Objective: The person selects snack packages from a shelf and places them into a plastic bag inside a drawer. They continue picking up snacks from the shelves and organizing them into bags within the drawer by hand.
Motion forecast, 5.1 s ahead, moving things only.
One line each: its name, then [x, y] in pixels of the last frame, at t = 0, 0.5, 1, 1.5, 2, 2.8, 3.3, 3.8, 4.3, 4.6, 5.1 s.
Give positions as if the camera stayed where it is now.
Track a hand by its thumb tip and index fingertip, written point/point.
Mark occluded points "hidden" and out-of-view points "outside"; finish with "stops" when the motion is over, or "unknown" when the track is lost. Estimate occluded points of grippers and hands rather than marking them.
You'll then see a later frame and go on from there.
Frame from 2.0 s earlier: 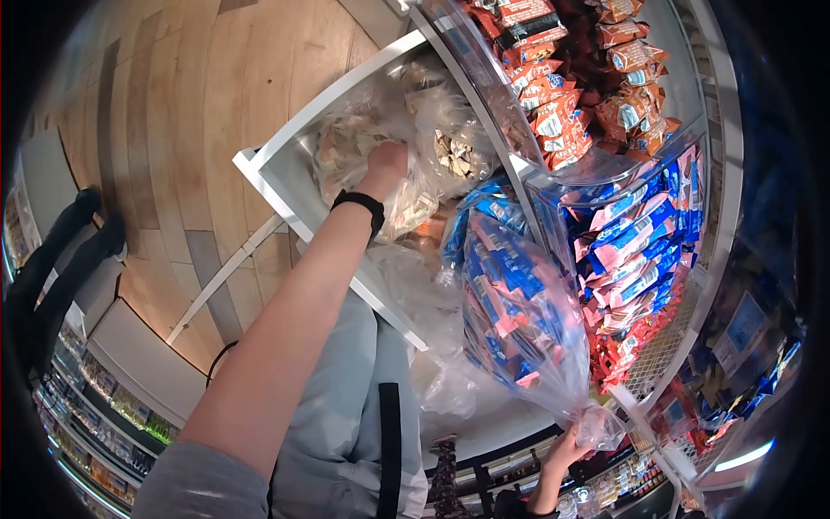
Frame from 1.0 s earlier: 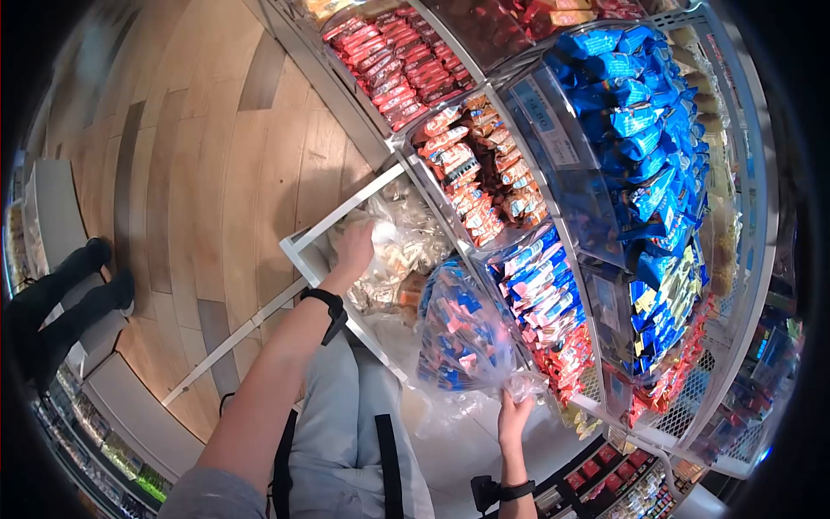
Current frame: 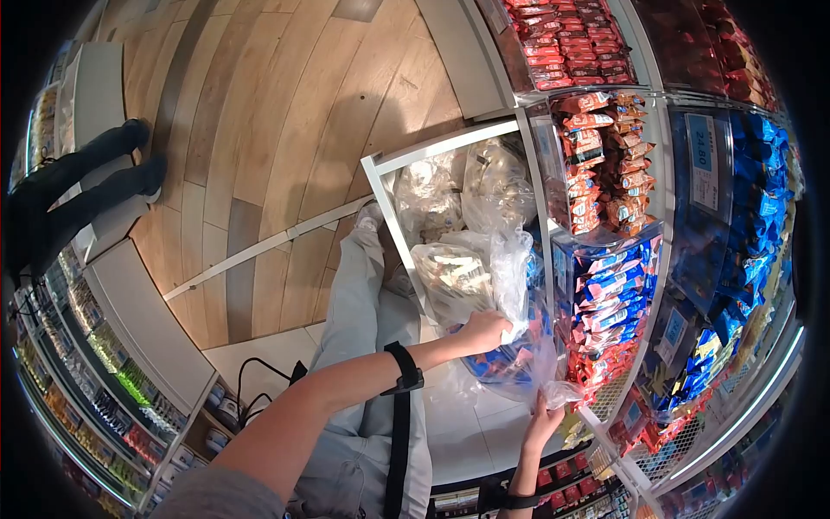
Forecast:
clear bag of blue and pink snack packets: [516, 359] [499, 324] [503, 332] [500, 337] [484, 333] [478, 199] [482, 193] [490, 211] stops
clear bag of cream snack packets: [464, 276] [434, 186] [407, 183] stops
clear bag of beige and brown snack packets: [497, 188] [497, 188] [497, 183] [479, 187] [464, 195] hidden hidden [495, 244] stops
clear bag of light blue cookie packets: [515, 263] [515, 263] [515, 263] [515, 263] [515, 263] [515, 263] [515, 263] [515, 263] [514, 284] [516, 261] [516, 268]
left hand: [496, 333]/[506, 332] [434, 211]/[431, 212] [507, 222]/[513, 199] [447, 236]/[447, 230] [442, 241]/[445, 232] [423, 206]/[422, 169] [460, 230]/[490, 232] [477, 311]/[509, 334] [513, 296]/[516, 298] [528, 274]/[534, 263] [526, 289]/[529, 290]
right hand: [538, 393]/[541, 388] [529, 393]/[534, 391] [518, 409]/[523, 408] [513, 409]/[517, 408] [514, 400]/[522, 397] [505, 297]/[507, 275] [462, 263]/[482, 246] [483, 383]/[514, 386] [458, 353]/[475, 349] [461, 361]/[468, 360] [464, 362]/[470, 359]

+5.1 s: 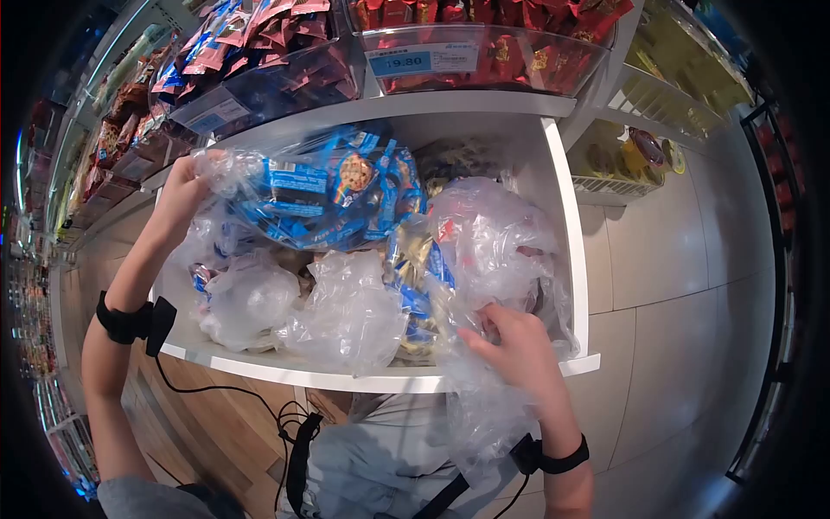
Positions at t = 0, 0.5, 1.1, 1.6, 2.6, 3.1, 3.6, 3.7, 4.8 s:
clear bag of light blue cookie packets: [331, 188] [304, 204] [345, 201] [343, 179] stops
clear bag of orange snack packets: [332, 265] [332, 265] [332, 265] [332, 265] [332, 265] [332, 265] [343, 266] [344, 266] [316, 275]
clear bag of pink and blue wafer packets: [490, 240] [490, 240] [490, 240] [490, 240] [490, 240] [490, 240] [490, 240] [490, 240] [492, 221]
left hand: [219, 177]/[233, 169] [179, 211]/[185, 207] [366, 119]/[368, 112] [312, 378]/[346, 311] [345, 335]/[347, 331] [296, 326]/[307, 320] [336, 301]/[344, 298] [324, 297]/[334, 295] [500, 323]/[545, 272]
right hand: [465, 336]/[481, 314] [465, 343]/[499, 340] [456, 340]/[479, 314] [281, 379]/[279, 337] [467, 377]/[478, 340] [470, 343]/[492, 329] [493, 339]/[518, 343] [493, 336]/[515, 340] [527, 303]/[524, 284]

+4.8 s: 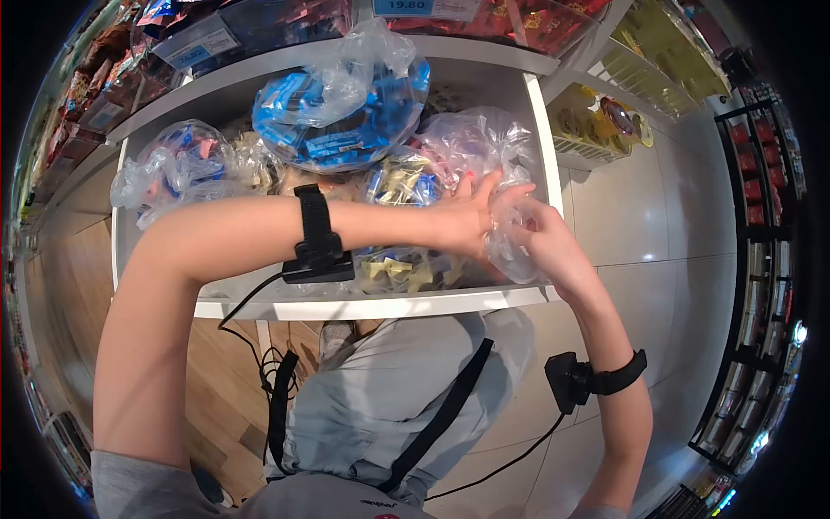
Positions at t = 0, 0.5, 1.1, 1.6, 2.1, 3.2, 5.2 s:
clear bag of light blue cookie packets: [340, 110] [340, 110] [340, 110] [340, 110] [340, 110] [328, 112] [320, 99]
clear bag of blue and gold snack packets: [405, 214] [370, 241] [315, 244] stops
clear bag of pink and blue wafer packets: [473, 156] [451, 148] [333, 139] [322, 149] [361, 167] [455, 167] hidden
left hand: [479, 257]/[522, 208] [374, 142]/[402, 125] [227, 149]/[231, 130] [216, 144]/[219, 128] [253, 148]/[257, 126] [256, 141]/[291, 68] unknown
right hand: [510, 231]/[505, 215] [552, 262]/[542, 250] [494, 314]/[509, 249] [303, 330]/[340, 287] [385, 299]/[406, 279] [471, 258]/[463, 219] unknown

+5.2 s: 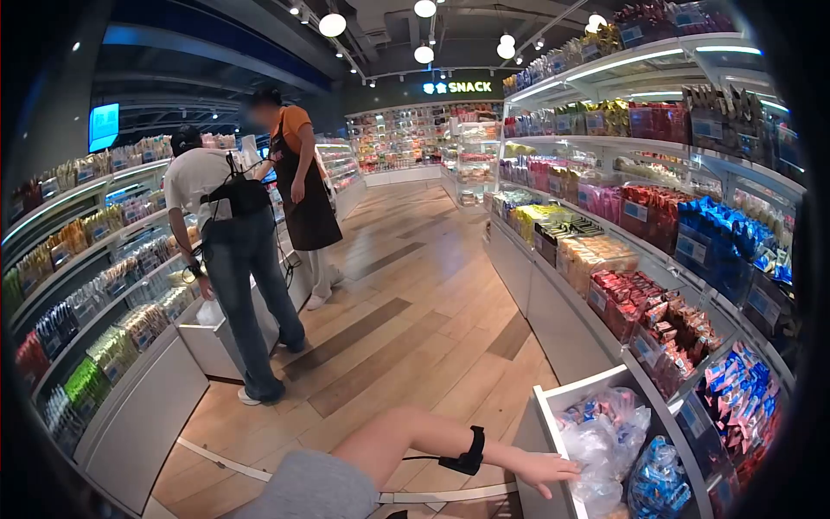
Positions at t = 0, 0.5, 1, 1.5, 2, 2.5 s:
white drawer: [622, 474] [622, 474] [622, 474] [622, 474] [622, 474] [635, 487]

